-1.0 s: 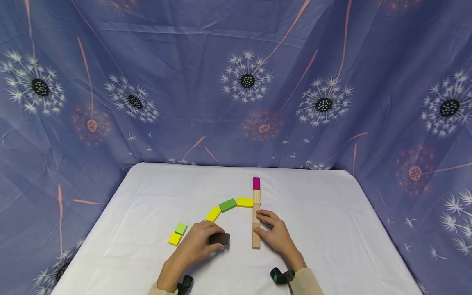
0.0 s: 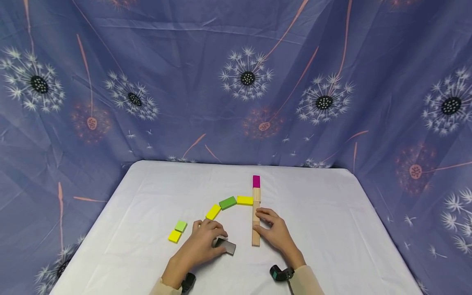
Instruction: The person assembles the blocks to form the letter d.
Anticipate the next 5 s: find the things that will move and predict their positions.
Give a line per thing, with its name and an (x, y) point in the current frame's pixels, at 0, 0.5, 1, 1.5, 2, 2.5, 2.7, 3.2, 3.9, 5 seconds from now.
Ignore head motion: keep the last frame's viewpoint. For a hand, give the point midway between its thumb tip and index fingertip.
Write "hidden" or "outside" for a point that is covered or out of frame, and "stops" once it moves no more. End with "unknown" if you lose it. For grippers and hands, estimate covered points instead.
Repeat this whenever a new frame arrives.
light green square block: (181, 226) (181, 226) (181, 226) (181, 226) (181, 226) (181, 226) (181, 226) (181, 226) (183, 226) (197, 226)
left hand: (226, 248) (221, 247) (219, 247) (218, 247) (207, 232) (188, 227) (185, 226) (183, 230) (183, 229) (199, 229)

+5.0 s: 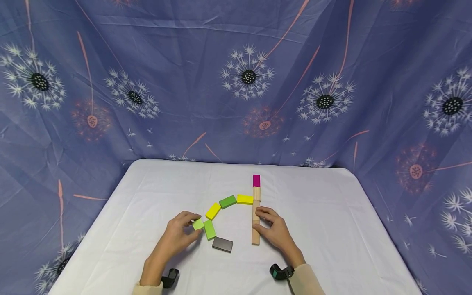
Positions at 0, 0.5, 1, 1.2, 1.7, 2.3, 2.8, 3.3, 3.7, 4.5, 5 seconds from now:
light green square block: (198, 225) (206, 225) (217, 230) (221, 233) (231, 239) (236, 246) stops
left hand: (199, 228) (207, 229) (218, 234) (223, 237) (233, 243) (237, 250) (239, 252) (239, 252) (234, 237) (191, 228) (181, 232)

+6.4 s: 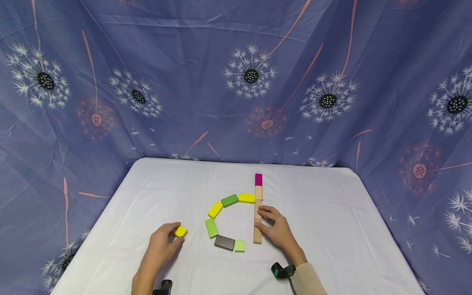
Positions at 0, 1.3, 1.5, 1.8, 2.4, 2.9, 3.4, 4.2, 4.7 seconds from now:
yellow square block: (181, 232) (211, 229) (212, 230) (217, 231) (231, 237) (244, 241) (251, 247) stops
left hand: (179, 234) (212, 233) (213, 232) (217, 234) (233, 239) (246, 245) (254, 251) stops

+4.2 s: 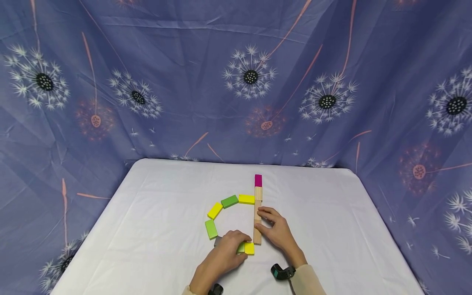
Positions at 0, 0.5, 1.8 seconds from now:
left hand: (250, 253) (251, 253) (234, 239)

